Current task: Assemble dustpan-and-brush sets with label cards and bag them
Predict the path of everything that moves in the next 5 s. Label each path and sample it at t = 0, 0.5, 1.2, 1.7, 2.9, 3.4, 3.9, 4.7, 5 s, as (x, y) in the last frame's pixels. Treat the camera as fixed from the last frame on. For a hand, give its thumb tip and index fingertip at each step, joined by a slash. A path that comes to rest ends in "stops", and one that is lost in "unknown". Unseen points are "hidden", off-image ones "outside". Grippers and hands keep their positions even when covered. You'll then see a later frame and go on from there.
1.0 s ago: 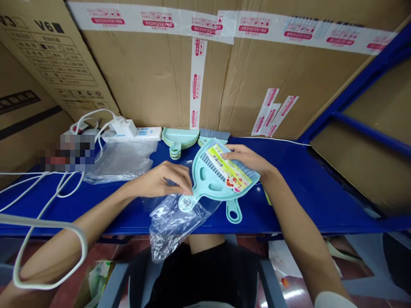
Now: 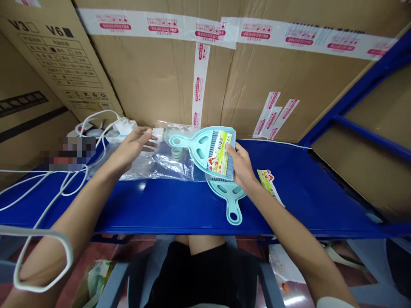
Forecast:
blue dustpan-and-brush set with label: (209, 151) (204, 155) (203, 159) (204, 151) (203, 154) (203, 155) (204, 152) (197, 147) (200, 153)
clear plastic bag: (177, 154) (183, 155) (186, 160) (187, 151) (188, 155) (188, 155) (191, 154) (206, 149) (207, 153)
left hand: (151, 130)/(152, 131) (175, 143)/(179, 136) (182, 151)/(185, 146) (169, 140)/(174, 141) (173, 147)/(174, 148) (174, 148)/(174, 149) (173, 148)/(174, 148) (167, 144)/(174, 144) (169, 146)/(175, 147)
right hand: (223, 143)/(223, 142) (217, 146)/(216, 143) (217, 148)/(225, 132) (210, 159)/(214, 135) (206, 164)/(209, 137) (206, 167)/(209, 139) (226, 140)/(221, 133) (228, 144)/(226, 139) (220, 148)/(221, 145)

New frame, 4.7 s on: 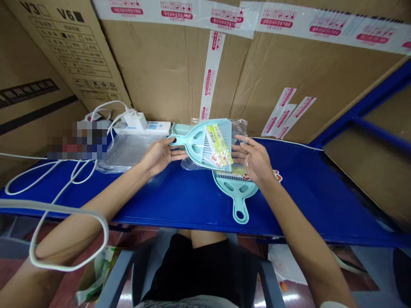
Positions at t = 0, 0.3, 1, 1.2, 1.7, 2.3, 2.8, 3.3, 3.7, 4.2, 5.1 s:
blue dustpan-and-brush set with label: (207, 144) (209, 149) (211, 152) (211, 151) (211, 150) (215, 149) (273, 121) (261, 147) (254, 147) stops
clear plastic bag: (215, 145) (216, 150) (216, 153) (216, 153) (216, 152) (220, 151) (279, 118) (260, 145) (254, 146) stops
left hand: (176, 139)/(182, 139) (178, 141)/(183, 142) (181, 141)/(186, 143) (180, 141)/(186, 142) (180, 141)/(186, 142) (184, 143)/(188, 142) (184, 139)/(190, 142) (180, 137)/(185, 141) (180, 139)/(186, 143) (180, 140)/(185, 142) (183, 142)/(187, 144)
right hand: (239, 142)/(236, 136) (231, 146)/(231, 142) (217, 161)/(221, 145) (220, 158)/(225, 143) (224, 153)/(223, 142) (227, 146)/(228, 140) (277, 123)/(278, 115) (259, 135)/(259, 134) (253, 148)/(251, 142) (256, 162)/(250, 159) (247, 205)/(235, 160)

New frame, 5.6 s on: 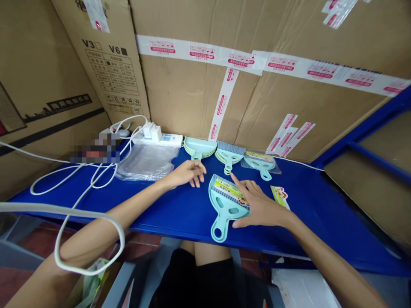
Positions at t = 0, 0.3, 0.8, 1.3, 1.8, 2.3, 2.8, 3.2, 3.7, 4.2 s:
blue dustpan-and-brush set with label: (228, 199) (216, 192) (213, 188) (220, 188) (225, 184) (231, 176) (239, 171) (245, 173) (232, 190) (219, 203)
clear plastic bag: (146, 162) (146, 162) (146, 162) (146, 162) (146, 162) (158, 159) (169, 155) (198, 204) (195, 226) (197, 222)
left hand: (205, 174)/(205, 175) (208, 189)/(195, 193) (196, 191)/(194, 190) (196, 189)/(199, 186) (198, 170)/(201, 173) unknown
right hand: (232, 227)/(232, 173) (207, 210)/(221, 175) (229, 173)/(232, 162) (232, 173)/(231, 175) (237, 169)/(236, 176) (245, 165)/(244, 169) (253, 161)/(252, 166) (254, 159)/(252, 164) (235, 171)/(234, 177) (222, 179)/(220, 184)

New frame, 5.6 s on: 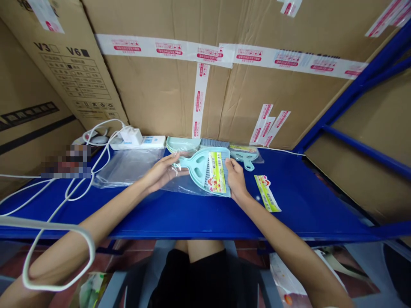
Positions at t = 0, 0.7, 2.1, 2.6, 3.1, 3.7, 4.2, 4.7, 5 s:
blue dustpan-and-brush set with label: (209, 170) (205, 163) (209, 164) (202, 161) (203, 163) (203, 165) (203, 165) (205, 166) (232, 146)
clear plastic bag: (191, 173) (191, 166) (196, 167) (206, 164) (207, 166) (206, 167) (207, 168) (211, 169) (233, 146)
left hand: (182, 155)/(189, 154) (180, 158)/(184, 151) (180, 154)/(187, 158) (171, 147)/(178, 153) (172, 148)/(179, 155) (173, 149)/(180, 155) (173, 150)/(180, 156) (179, 152)/(184, 159) (178, 148)/(189, 156)
right hand: (224, 157)/(223, 164) (213, 169)/(212, 155) (224, 157)/(216, 155) (228, 156)/(227, 153) (222, 160)/(224, 157) (220, 164)/(214, 160) (217, 165)/(216, 158) (216, 165)/(220, 164) (242, 140)/(242, 137)

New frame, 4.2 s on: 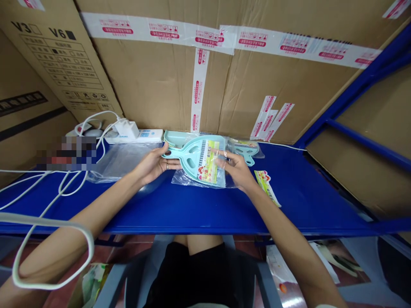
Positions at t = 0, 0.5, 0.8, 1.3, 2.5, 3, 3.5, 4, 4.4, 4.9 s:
blue dustpan-and-brush set with label: (202, 159) (204, 160) (233, 140) (247, 146) stops
clear plastic bag: (205, 163) (210, 164) (234, 140) (248, 145) stops
light blue dustpan: (178, 138) (178, 138) (178, 138) (178, 138) (178, 138) (178, 138) (181, 140) (180, 125) (218, 148) (203, 177)
light green dustpan: hidden hidden hidden hidden hidden hidden hidden (190, 130) (216, 160) (205, 203)
left hand: (171, 143)/(178, 150) (176, 145)/(182, 153) (175, 142)/(187, 150) (177, 144)/(187, 154) (179, 148)/(184, 158) (180, 159)/(177, 154) (178, 152)/(172, 153) (172, 146)/(163, 147) (176, 160)/(169, 160) (172, 166)/(165, 161)
right hand: (216, 159)/(215, 152) (215, 159)/(219, 158) (243, 133)/(244, 130) (246, 137)/(242, 137) (217, 157)/(217, 148) (210, 157)/(209, 148) (219, 154)/(215, 149) (221, 148)/(220, 143) (244, 133)/(225, 140) (216, 160)/(218, 151)

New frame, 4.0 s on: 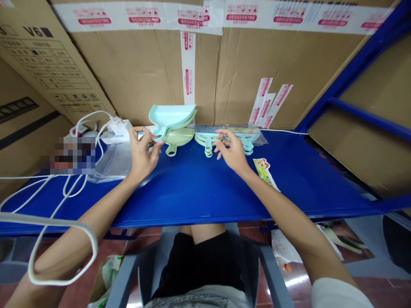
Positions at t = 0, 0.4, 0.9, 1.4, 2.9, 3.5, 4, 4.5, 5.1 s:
light blue dustpan: (171, 117) (212, 138) (199, 168) (203, 150) (234, 180) (231, 178) (229, 175) stops
light green dustpan: (183, 122) (212, 150) (204, 193) (207, 167) (179, 184) (180, 179) stops
left hand: (166, 140)/(157, 142) (169, 153)/(163, 154) (167, 159)/(160, 155) (171, 152)/(162, 147) (173, 162)/(178, 161) (184, 184)/(195, 169) stops
right hand: (216, 138)/(216, 132) (238, 120)/(220, 129) (212, 150)/(214, 141) (217, 137)/(217, 137) (227, 165)/(223, 161) (216, 182)/(207, 163) (213, 179)/(207, 160) stops

